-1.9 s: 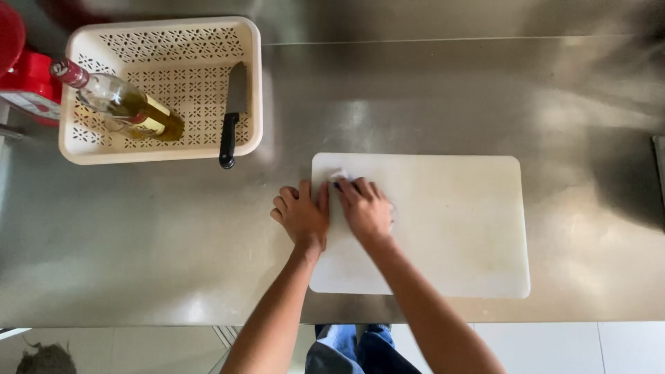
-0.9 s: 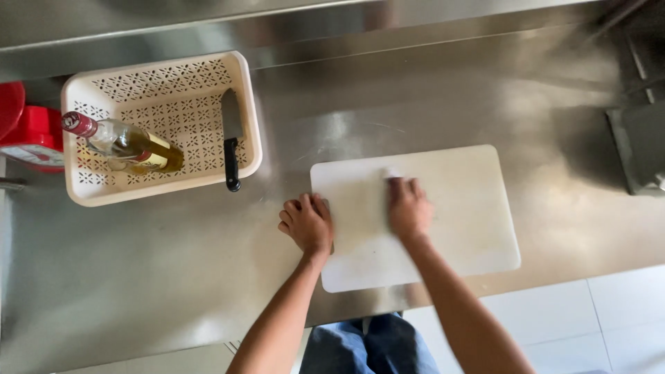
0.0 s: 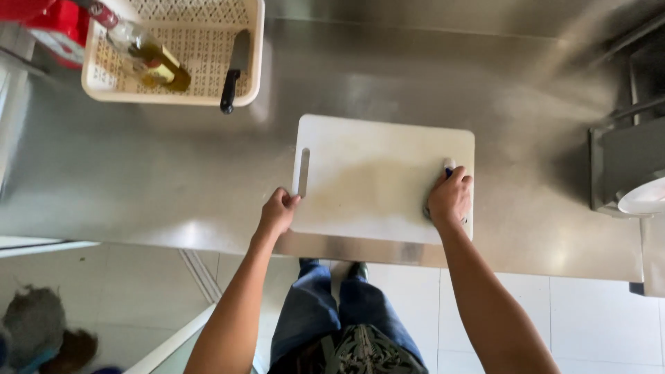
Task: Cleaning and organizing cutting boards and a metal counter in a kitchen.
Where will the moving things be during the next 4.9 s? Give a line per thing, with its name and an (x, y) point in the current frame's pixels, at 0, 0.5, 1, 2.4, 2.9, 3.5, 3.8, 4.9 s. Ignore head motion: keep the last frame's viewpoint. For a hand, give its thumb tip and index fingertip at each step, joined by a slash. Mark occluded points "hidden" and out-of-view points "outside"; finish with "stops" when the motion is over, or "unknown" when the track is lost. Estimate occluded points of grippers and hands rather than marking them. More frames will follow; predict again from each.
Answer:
white rectangular cutting board: (383, 180) (386, 194) (385, 199) (360, 192) (363, 193) (372, 198) stops
blue and white cleaning cloth: (446, 182) (349, 202) (464, 207) (331, 227) (324, 209) (412, 210) (428, 206) (418, 211)
left hand: (299, 196)/(291, 204) (298, 203)/(289, 215) (301, 214)/(297, 208) (299, 210)/(298, 204) (297, 212)/(289, 194) (304, 223)/(314, 195) (312, 228)/(307, 196) (337, 229)/(315, 192)
right hand: (443, 176)/(454, 179) (348, 207)/(344, 196) (462, 218)/(471, 208) (327, 214)/(327, 204) (319, 226)/(322, 205) (408, 220)/(413, 208) (430, 209)/(442, 196) (438, 224)/(424, 209)

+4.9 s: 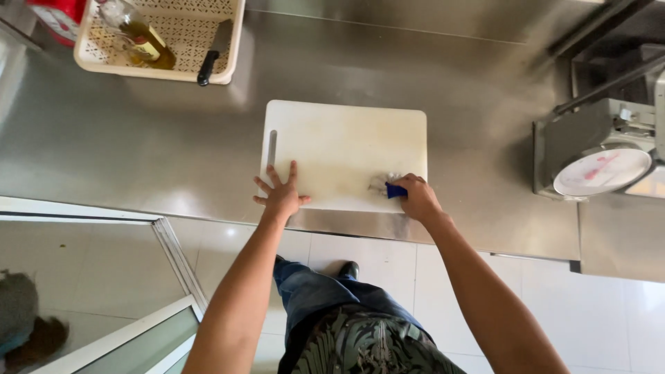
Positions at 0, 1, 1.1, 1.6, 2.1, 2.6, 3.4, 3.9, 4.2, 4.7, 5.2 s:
white rectangular cutting board: (345, 156) (365, 191) (365, 191) (365, 191) (365, 191) (365, 191) (353, 159) (337, 165) (320, 173) (257, 166) (245, 172)
blue and white cleaning cloth: (393, 188) (381, 212) (386, 219) (423, 241) (423, 235) (510, 232) (513, 221) stops
left hand: (312, 199)/(293, 162) (369, 216)/(365, 199) (372, 219)/(366, 201) (398, 231)/(405, 219) (387, 210)/(386, 204) (346, 193)/(350, 179) (296, 201)/(267, 170) (295, 211)/(267, 181) (282, 206)/(266, 192) (232, 202)/(213, 184) (220, 203)/(202, 183)
right hand: (409, 196)/(396, 182) (375, 216)/(403, 185) (393, 228)/(415, 203) (438, 253)/(449, 240) (458, 260)/(457, 235) (474, 240)/(511, 217) (387, 210)/(417, 178) (384, 215)/(408, 179) (379, 221)/(408, 186) (330, 212)/(361, 183) (337, 206)/(359, 186)

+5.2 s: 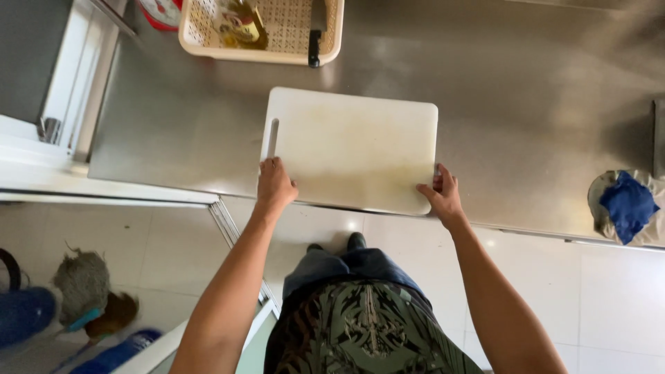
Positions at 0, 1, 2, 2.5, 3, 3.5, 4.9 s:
white rectangular cutting board: (349, 150) (304, 154) (267, 149) (292, 166) (314, 196) (314, 196) (290, 153)
left hand: (294, 180)/(276, 160) (276, 182)/(244, 158) (245, 180)/(211, 156) (280, 157)/(249, 135) (314, 147)/(286, 106) (318, 145)/(285, 104) (263, 166)/(242, 136)
right hand: (417, 187)/(437, 168) (386, 170)/(403, 161) (354, 156)/(373, 142) (357, 151)/(372, 122) (364, 149)/(384, 108) (364, 149)/(381, 112) (362, 167)/(385, 133)

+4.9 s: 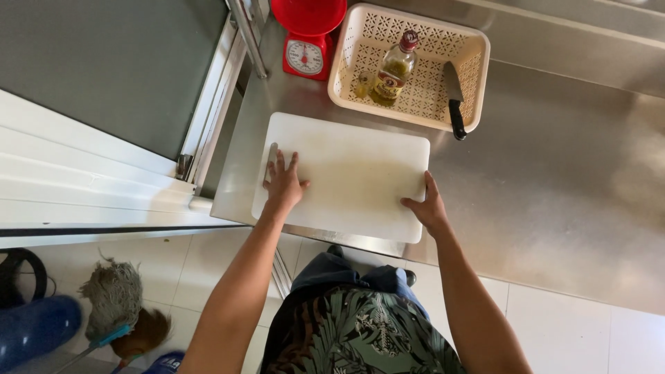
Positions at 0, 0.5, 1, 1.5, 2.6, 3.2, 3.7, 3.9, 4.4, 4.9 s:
white rectangular cutting board: (342, 177) (342, 176) (344, 176) (342, 170) (341, 170) (337, 167) (334, 167) (334, 163) (333, 161) (345, 190)
left hand: (308, 184)/(295, 153) (305, 181)/(295, 151) (303, 184)/(293, 155) (302, 196)/(285, 157) (300, 215)/(281, 158) (298, 213)/(278, 156) (295, 212)/(275, 157) (295, 211)/(274, 156) (293, 208)/(274, 152) (322, 181)/(321, 172)
right hand: (403, 201)/(428, 172) (405, 203)/(425, 176) (404, 204)/(426, 176) (402, 209)/(424, 178) (415, 194)/(418, 181) (416, 197)/(418, 169) (416, 198)/(421, 171) (416, 196)/(421, 169) (413, 197)/(420, 169) (426, 198)/(424, 193)

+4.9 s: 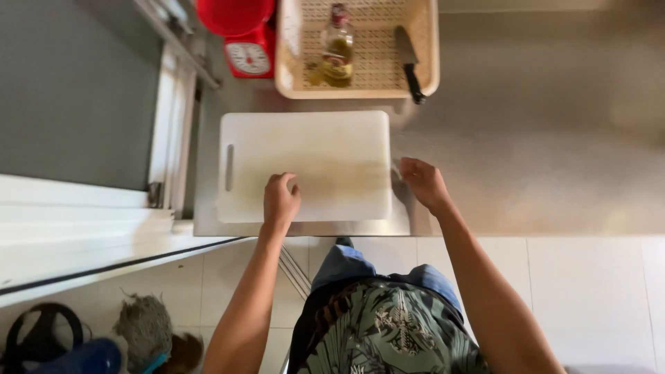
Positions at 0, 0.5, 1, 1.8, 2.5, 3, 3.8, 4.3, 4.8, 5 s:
blue and white cleaning cloth: hidden outside outside outside (640, 249) outside (627, 251) (561, 307) stops
left hand: (297, 186)/(295, 177) (496, 190)/(494, 186) (625, 261)/(628, 247) (596, 239)/(589, 218) (664, 249)/(629, 221) outside/(662, 225) (573, 243)/(558, 258) outside outside outside
right hand: (404, 176)/(401, 171) (574, 227)/(560, 223) outside (661, 269)/outside (646, 261)/outside outside (641, 240)/(628, 221) (505, 351)/(486, 342) outside outside

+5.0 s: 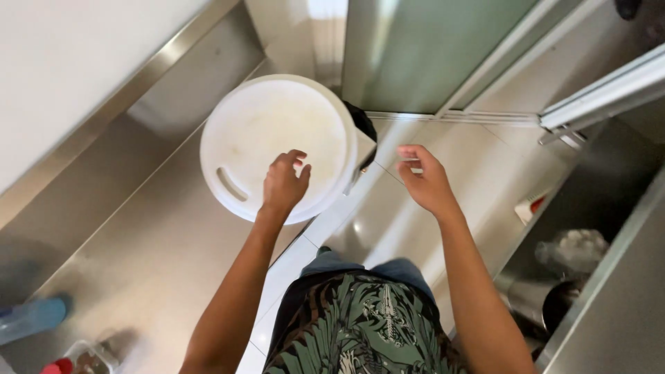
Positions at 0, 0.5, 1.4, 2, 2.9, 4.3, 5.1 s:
round white cutting board with handle slot: (275, 149) outside (542, 13) outside outside outside outside
left hand: (307, 166)/(304, 156) outside outside outside outside outside outside
right hand: (399, 165)/(399, 152) (447, 40)/(462, 50) (463, 36)/(451, 43) (463, 62)/(463, 74) outside outside outside

